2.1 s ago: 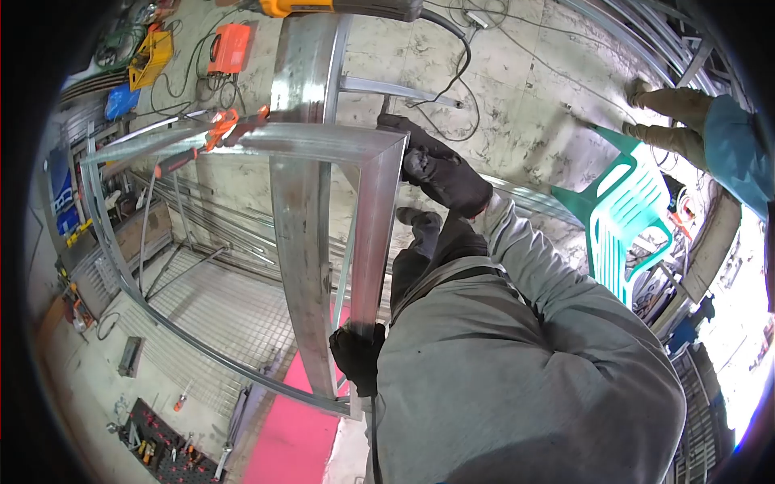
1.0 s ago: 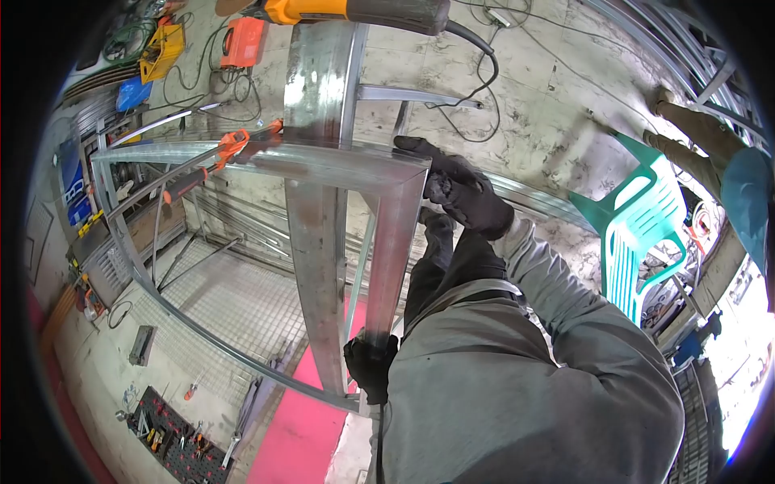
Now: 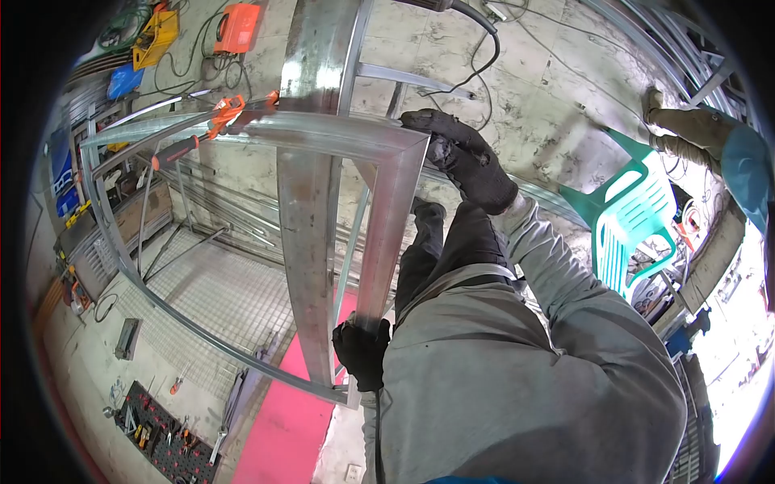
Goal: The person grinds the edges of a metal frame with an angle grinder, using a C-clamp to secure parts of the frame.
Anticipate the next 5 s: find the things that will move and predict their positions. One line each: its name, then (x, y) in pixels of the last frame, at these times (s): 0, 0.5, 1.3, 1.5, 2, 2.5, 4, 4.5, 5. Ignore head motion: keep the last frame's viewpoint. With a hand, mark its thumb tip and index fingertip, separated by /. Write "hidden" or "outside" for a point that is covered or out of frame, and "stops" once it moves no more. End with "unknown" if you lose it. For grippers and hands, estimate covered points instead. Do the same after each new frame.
rectangular steel tube frame: (266, 128) (263, 125) (261, 123) (265, 116) (235, 92) (252, 72) (150, 141) stops
left hand: (385, 323)/(357, 323) (384, 320)/(354, 326) (384, 319)/(359, 329) (386, 319)/(359, 323) (389, 317)/(356, 310) (386, 316)/(353, 313) (437, 2)/outside unknown
right hand: (432, 150)/(409, 120) (426, 168)/(397, 118) (424, 175)/(399, 151) (435, 157)/(410, 124) (351, 152)/(334, 100) (336, 160)/(342, 98) (625, 114)/(623, 107) (683, 31)/(661, 16) unknown

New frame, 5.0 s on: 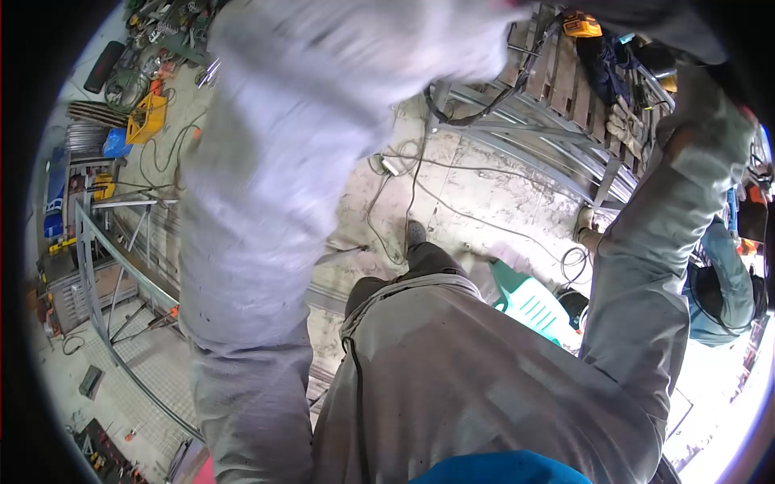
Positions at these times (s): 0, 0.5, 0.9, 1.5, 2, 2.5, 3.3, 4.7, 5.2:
rectangular steel tube frame: (127, 266) (127, 266) (127, 266) (127, 266) (127, 266) (127, 266) (127, 266) (80, 214) (65, 214)
orange angle grinder: (366, 78) (495, 22) (475, 6) (499, 12) outside hidden hidden hidden hidden
small flat metal piece: (181, 181) (190, 181) (172, 143) (156, 149) (152, 129) (129, 129) (75, 188) (78, 221) (76, 221)
left hand: (534, 45)/outside (201, 200)/(203, 173) (171, 152)/(182, 140) (156, 148)/(164, 145) (154, 123)/(159, 123) (131, 122)/(131, 129) (76, 181)/(76, 189) (79, 213)/(80, 216) (77, 216)/(79, 217)

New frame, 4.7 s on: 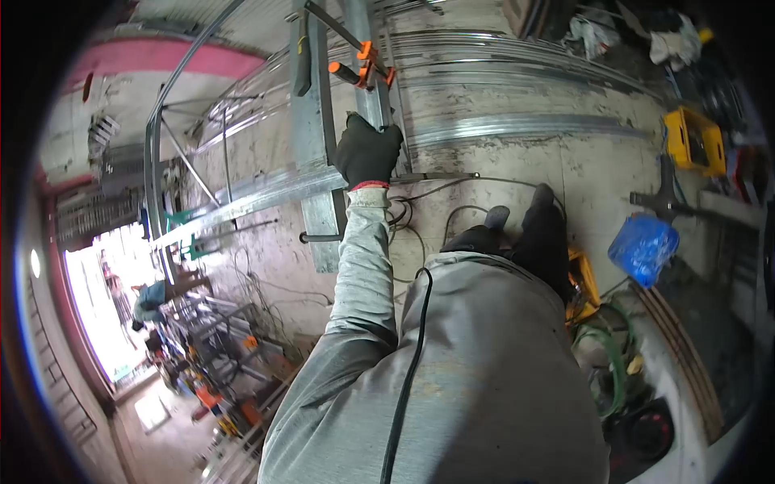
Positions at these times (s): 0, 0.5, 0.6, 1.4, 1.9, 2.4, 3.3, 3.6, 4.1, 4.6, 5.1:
rectangular steel tube frame: (260, 200) (255, 204) (233, 202) stops
small flat metal piece: (354, 117) (333, 126) (328, 128) (328, 144) (316, 131) (335, 67) (337, 79) (331, 72) (347, 83) (358, 96) hidden
left hand: (390, 130)/(363, 132) (372, 126)/(361, 130) (348, 130)/(340, 132) (340, 143)/(336, 144) (352, 124)/(326, 122) (359, 60)/(338, 62) (358, 70)/(334, 77) (355, 54)/(333, 69) (369, 70)/(345, 82) (383, 90)/(363, 94) (382, 104)/(368, 107)
right hand: (567, 312)/(565, 308) (634, 173)/(629, 168) (619, 146)/(614, 139) (378, 132)/(372, 139) (421, 64)/(400, 50) (377, 70)/(346, 73) (379, 65)/(352, 70) (385, 69)/(355, 75) (384, 62)/(348, 63) (380, 60)/(344, 57) (376, 64)/(358, 61)

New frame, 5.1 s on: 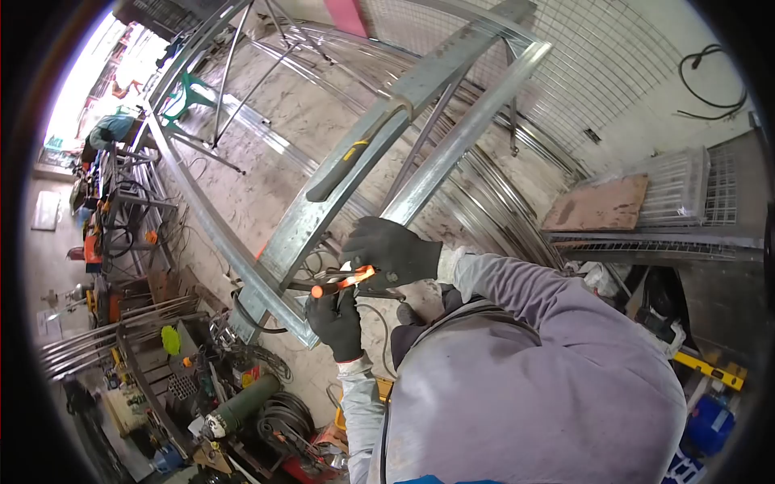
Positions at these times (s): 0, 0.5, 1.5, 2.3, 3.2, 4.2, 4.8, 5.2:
small flat metal piece: hidden hidden (319, 442) (264, 445) (160, 316) (135, 143) hidden hidden
left hand: (347, 292)/(336, 285) (349, 297)/(331, 288) (328, 448)/(321, 443) (267, 446)/(266, 442) (163, 317)/(164, 315) (139, 147)/(137, 142) (151, 115)/(156, 109) (149, 117)/(150, 110)
right hand: (363, 284)/(354, 267) (377, 275)/(359, 253) (275, 299)/(269, 273) (181, 305)/(178, 290) (130, 266)/(131, 260) (126, 117)/(131, 111) (135, 103)/(138, 103) (136, 111)/(139, 106)

